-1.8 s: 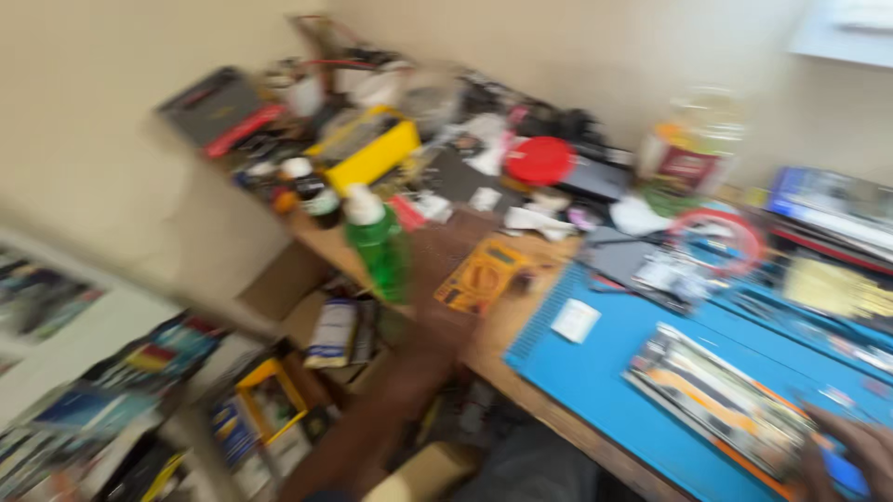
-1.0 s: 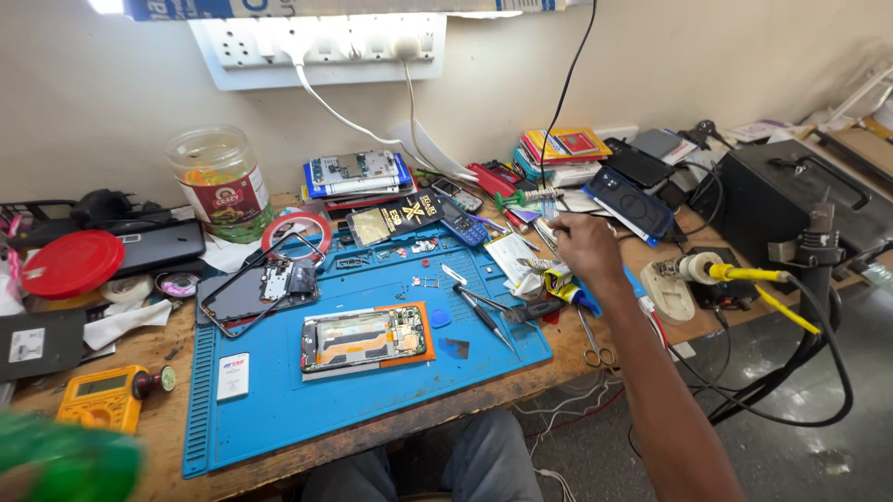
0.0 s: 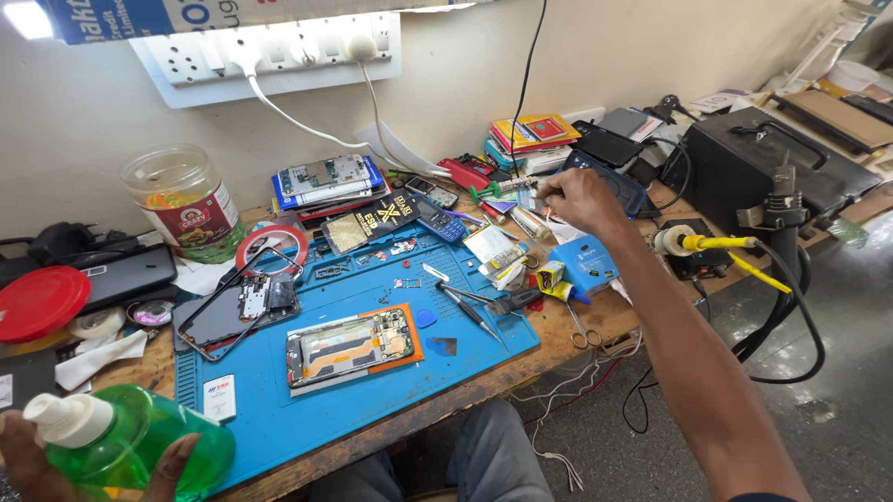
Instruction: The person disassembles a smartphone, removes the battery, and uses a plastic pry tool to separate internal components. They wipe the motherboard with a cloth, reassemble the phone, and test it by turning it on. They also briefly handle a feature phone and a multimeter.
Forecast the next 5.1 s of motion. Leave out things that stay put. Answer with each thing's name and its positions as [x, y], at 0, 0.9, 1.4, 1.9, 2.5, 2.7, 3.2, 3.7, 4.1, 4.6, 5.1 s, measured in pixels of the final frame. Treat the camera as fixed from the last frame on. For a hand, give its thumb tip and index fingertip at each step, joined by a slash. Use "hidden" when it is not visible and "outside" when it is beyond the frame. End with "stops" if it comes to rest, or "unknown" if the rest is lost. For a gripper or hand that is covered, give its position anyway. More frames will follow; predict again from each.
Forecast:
green spray bottle: [139, 443] [131, 442] [162, 431] [125, 447] [185, 406] [195, 396] [195, 394] [198, 397] outside outside outside
purple toothbrush: hidden hidden hidden hidden [254, 385] [262, 389] [265, 394] [287, 399] [414, 323] [486, 329] [425, 352]
left hand: [180, 430]/[32, 413] [165, 428]/[16, 400] [209, 412]/[98, 369] [178, 406]/[38, 369] [257, 387]/[149, 348] [264, 383]/[160, 343] [266, 376]/[167, 344] [264, 374]/[156, 343] outside outside [351, 369]/[369, 324]
right hand: [546, 213]/[536, 207] [538, 240]/[525, 228] [479, 198]/[485, 202] unknown

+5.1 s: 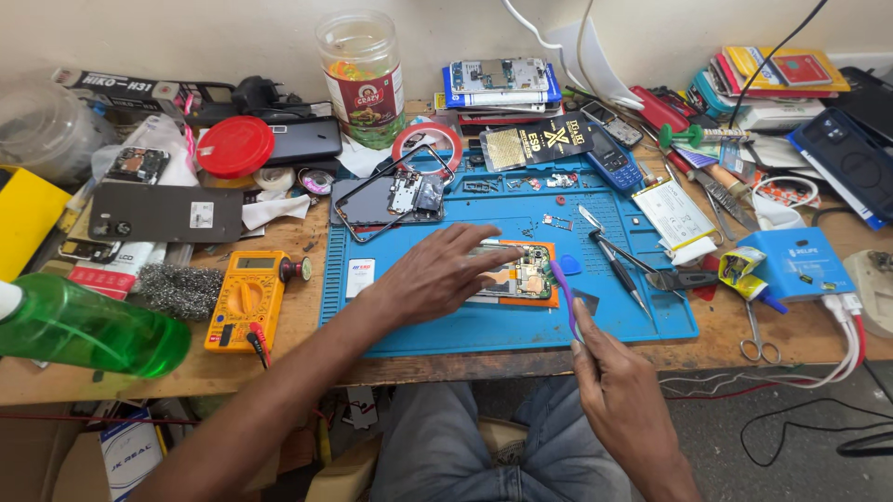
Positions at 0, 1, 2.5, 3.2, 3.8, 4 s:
purple toothbrush: [568, 297] [525, 280] [524, 286] [546, 283] [561, 268] [544, 281]
left hand: [490, 289]/[522, 251] [492, 316]/[497, 266] [491, 312]/[487, 270] [489, 312]/[487, 273] [494, 314]/[505, 252] [495, 314]/[510, 263]
right hand: [576, 350]/[579, 298] [537, 324]/[531, 273] [537, 330]/[529, 280] [556, 321]/[552, 276] [564, 312]/[559, 269] [559, 327]/[549, 279]

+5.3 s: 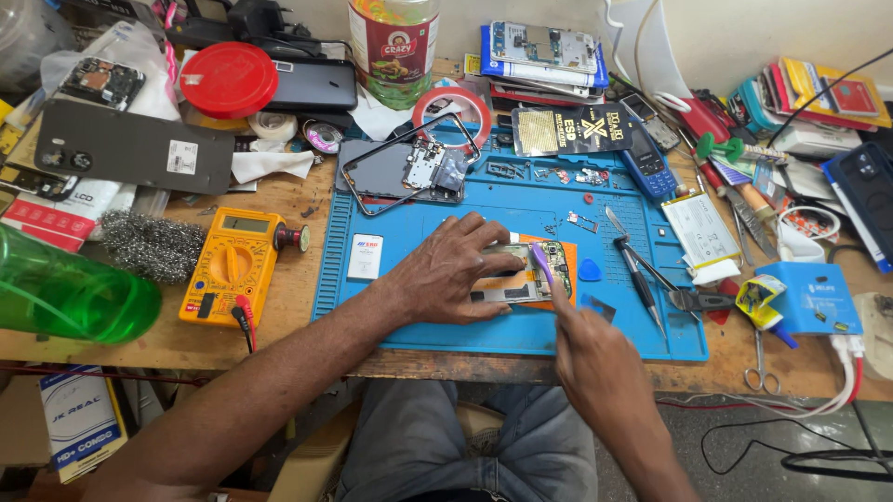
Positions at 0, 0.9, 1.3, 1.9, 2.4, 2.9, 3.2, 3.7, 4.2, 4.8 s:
purple toothbrush: [551, 282] [551, 309] [551, 312] [562, 310] [556, 288] [644, 275] [597, 247] stops
white wiping cloth: hidden hidden hidden hidden hidden hidden hidden [654, 229] [537, 260] [516, 247]
right hand: [560, 332]/[557, 284] [569, 361]/[565, 308] [572, 366]/[567, 312] [583, 370]/[578, 311] [565, 333]/[560, 281] [647, 306]/[647, 269] [740, 262]/[747, 254] [680, 265]/[681, 244] [521, 307]/[529, 262] [536, 272]/[528, 246]

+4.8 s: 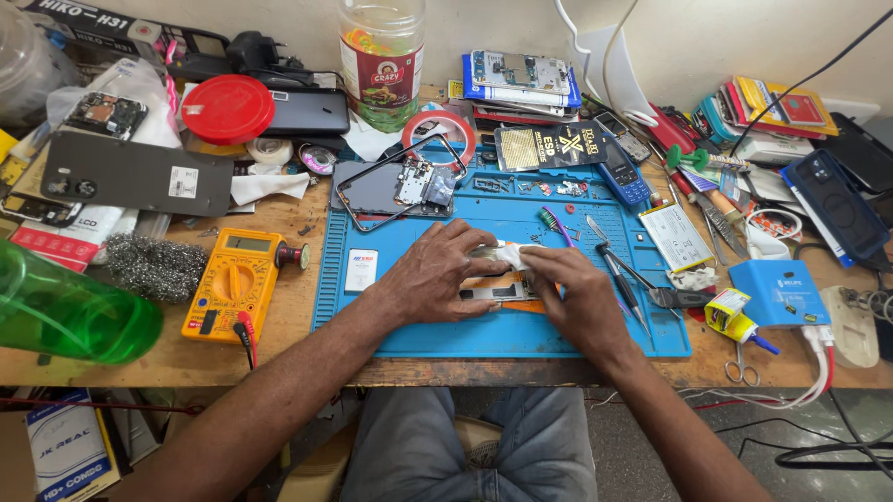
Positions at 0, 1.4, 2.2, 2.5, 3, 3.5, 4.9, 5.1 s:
opened smartphone body: [493, 278] [495, 276] [497, 277] [509, 265] [534, 199] [529, 211] [525, 203] [487, 161]
white wiping cloth: [505, 257] [526, 260] [531, 291] [623, 253] stops
left hand: [491, 309]/[502, 270] [493, 313]/[512, 264] [488, 311]/[507, 264] [496, 299]/[513, 231] [536, 192]/[522, 139] [516, 202]/[510, 167] [506, 196]/[502, 160] [475, 154]/[472, 126]
right hand: [526, 280]/[517, 255] [546, 269]/[536, 246] [548, 329]/[531, 294] [625, 281]/[644, 227] [571, 149]/[564, 117] [528, 190]/[551, 126] [547, 172]/[554, 135] [531, 189]/[520, 161]

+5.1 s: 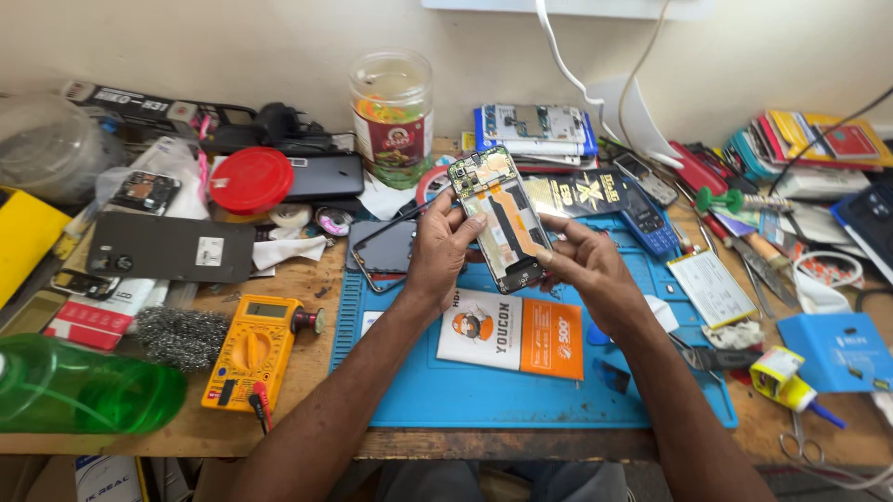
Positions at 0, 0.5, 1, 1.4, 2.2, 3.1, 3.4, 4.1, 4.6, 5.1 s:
opened smartphone body: [501, 219] [505, 207] [483, 213] [484, 222] [507, 240] [503, 237] [514, 226] [513, 231] [520, 238] [517, 240]
silver phone battery with yellow edges: [712, 290] [712, 290] [712, 290] [704, 286] [563, 251] [550, 241] [526, 259] [522, 281] [521, 263] [517, 262]
left hand: [488, 215]/[485, 185] [518, 250]/[472, 175] [450, 212]/[518, 199] [447, 216]/[504, 192] [475, 223]/[526, 216] [475, 224]/[521, 220] [477, 228]/[523, 230] [477, 228]/[532, 221] [480, 231]/[527, 235] [476, 230]/[524, 232]
right hand: [548, 249]/[537, 216] [556, 241]/[542, 211] [526, 252]/[522, 220] [702, 257]/[725, 232] [591, 258]/[592, 228] [560, 250]/[567, 221] [544, 259]/[547, 232] [539, 278]/[539, 245] [535, 264]/[539, 232] [528, 263]/[539, 229]

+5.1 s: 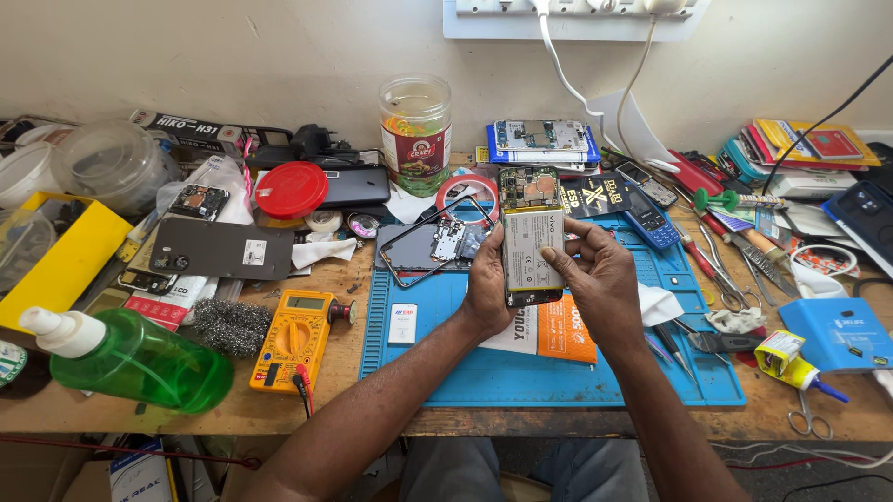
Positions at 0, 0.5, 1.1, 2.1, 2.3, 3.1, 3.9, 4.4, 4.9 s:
opened smartphone body: [533, 234] [534, 236] [546, 247] [546, 248] [549, 248] [550, 250] stops
silver phone battery with yellow edges: [534, 251] [535, 253] [544, 263] [545, 264] [546, 265] [546, 267] stops
left hand: [495, 229]/[538, 229] [539, 237]/[550, 218] [550, 248]/[558, 234] [551, 250]/[560, 238] stops
right hand: [544, 252]/[553, 222] [563, 237]/[571, 216] [571, 215]/[576, 195] [575, 216]/[574, 196] [572, 223]/[578, 197] [572, 227]/[581, 201] [579, 222]/[580, 204] [571, 222]/[585, 197] [572, 224]/[578, 204]

